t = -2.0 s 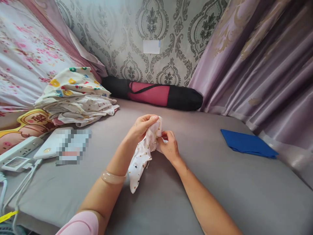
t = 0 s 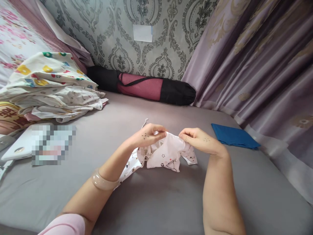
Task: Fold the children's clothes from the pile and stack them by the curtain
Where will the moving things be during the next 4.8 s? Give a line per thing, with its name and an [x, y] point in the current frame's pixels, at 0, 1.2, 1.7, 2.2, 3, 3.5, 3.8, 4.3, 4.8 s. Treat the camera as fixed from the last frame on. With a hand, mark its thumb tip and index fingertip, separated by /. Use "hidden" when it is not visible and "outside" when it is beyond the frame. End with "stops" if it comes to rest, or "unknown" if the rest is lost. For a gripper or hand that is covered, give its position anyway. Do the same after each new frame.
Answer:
white printed baby shirt: [161, 151] [165, 141] [163, 135] [170, 103] [164, 121] [168, 124] [166, 136] [163, 121] [163, 118]
left hand: [168, 134]/[169, 137] [152, 131]/[150, 128] [143, 114]/[143, 114] [145, 108]/[149, 104] [142, 106]/[146, 101] [144, 107]/[146, 106] [135, 105]/[137, 101] [145, 86]/[142, 90] [147, 83]/[144, 86]
right hand: [179, 135]/[179, 141] [186, 122]/[187, 124] [193, 119]/[192, 120] [205, 116]/[202, 112] [206, 113]/[202, 110] [208, 114]/[204, 110] [208, 118]/[204, 111] [205, 99]/[202, 101] [201, 97]/[196, 97]

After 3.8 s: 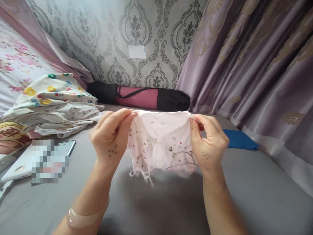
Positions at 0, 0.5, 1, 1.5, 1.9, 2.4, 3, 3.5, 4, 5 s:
white printed baby shirt: [160, 143] [158, 129] [158, 127] [159, 125] [149, 172] [154, 179] [156, 156] [156, 147] [157, 144] [159, 145]
left hand: [131, 117]/[132, 114] [140, 100]/[137, 103] [142, 96]/[140, 99] [138, 89]/[139, 89] [85, 120]/[98, 108] [141, 141]/[139, 144] [147, 128]/[146, 131] [147, 123]/[143, 125] [165, 140]/[166, 137] [169, 128]/[166, 130]
right hand: [197, 123]/[193, 118] [192, 107]/[191, 108] [189, 105]/[186, 105] [194, 100]/[191, 99] [232, 139]/[219, 128] [174, 145]/[174, 148] [172, 133]/[172, 134] [175, 124]/[176, 131] [188, 141]/[189, 142] [203, 140]/[201, 140]

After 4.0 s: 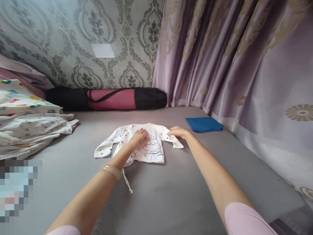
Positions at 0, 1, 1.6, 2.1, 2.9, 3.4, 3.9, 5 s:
left hand: [147, 138]/[148, 134] [150, 125]/[148, 127] [158, 127]/[159, 128] [163, 134]/[161, 127] [164, 135]/[162, 128] [125, 135]/[125, 130] [106, 146]/[96, 150] [88, 136]/[81, 140]
right hand: [168, 134]/[170, 134] [181, 130]/[180, 130] [182, 130]/[183, 130] [186, 131]/[186, 132] [173, 133]/[174, 129] [174, 132]/[176, 128] [153, 126]/[150, 123] [118, 135]/[119, 127]

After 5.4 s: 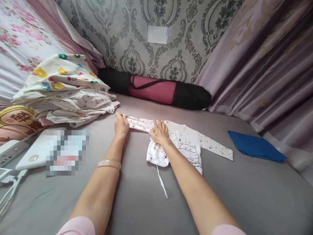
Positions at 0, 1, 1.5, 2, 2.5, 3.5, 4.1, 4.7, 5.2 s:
white printed baby shirt: [175, 144] [173, 144] [174, 146] [175, 147] [176, 147] [178, 148] [177, 145] [180, 149] [179, 148]
left hand: [125, 116]/[123, 114] [126, 125]/[125, 122] [199, 180]/[206, 183] [201, 167]/[203, 168] [198, 162]/[196, 161] [173, 159]/[170, 158] [162, 162]/[162, 160] [172, 147]/[170, 148] [178, 164]/[178, 165]
right hand: [153, 129]/[155, 120] [193, 140]/[190, 142] [203, 149]/[203, 153] [201, 151]/[198, 146] [204, 147]/[200, 146] [183, 150]/[180, 151] [177, 156]/[176, 157] [185, 147]/[182, 147] [181, 150]/[177, 151]

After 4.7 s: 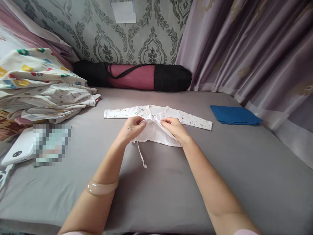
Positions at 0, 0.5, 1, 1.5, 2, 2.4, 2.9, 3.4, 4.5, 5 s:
left hand: [146, 124]/[146, 126] [158, 139]/[159, 141] [134, 128]/[133, 132] [140, 134]/[134, 139] [132, 135]/[129, 132] [129, 136]/[129, 135] [141, 139]/[140, 129] [150, 115]/[153, 116] [150, 117]/[153, 118] [156, 114]/[155, 118]
right hand: [161, 123]/[160, 124] [158, 126]/[155, 128] [166, 125]/[165, 128] [178, 141]/[185, 146] [179, 138]/[181, 137] [179, 138]/[179, 143] [172, 143]/[168, 134] [163, 120]/[160, 124] [157, 114]/[157, 114] [158, 112]/[157, 112]

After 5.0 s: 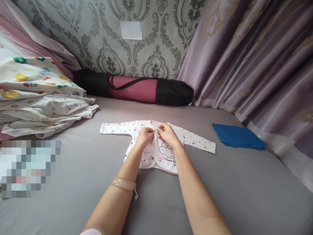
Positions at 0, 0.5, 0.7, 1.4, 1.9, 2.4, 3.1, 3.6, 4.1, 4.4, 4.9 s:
left hand: [156, 133]/[155, 137] [157, 135]/[154, 137] [158, 135]/[154, 137] [153, 134]/[152, 135] [133, 136]/[133, 136] [130, 152]/[128, 153] [124, 154]/[122, 154] [146, 160]/[146, 163] [148, 167]/[150, 168] [145, 159]/[149, 158] [150, 161]/[154, 151]
right hand: [158, 130]/[157, 130] [157, 131]/[157, 130] [158, 131]/[157, 132] [157, 132]/[152, 132] [154, 139]/[151, 133] [133, 147]/[135, 137] [137, 142]/[136, 134] [150, 162]/[150, 158] [155, 157]/[149, 155] [153, 163]/[154, 171] [152, 142]/[154, 133]

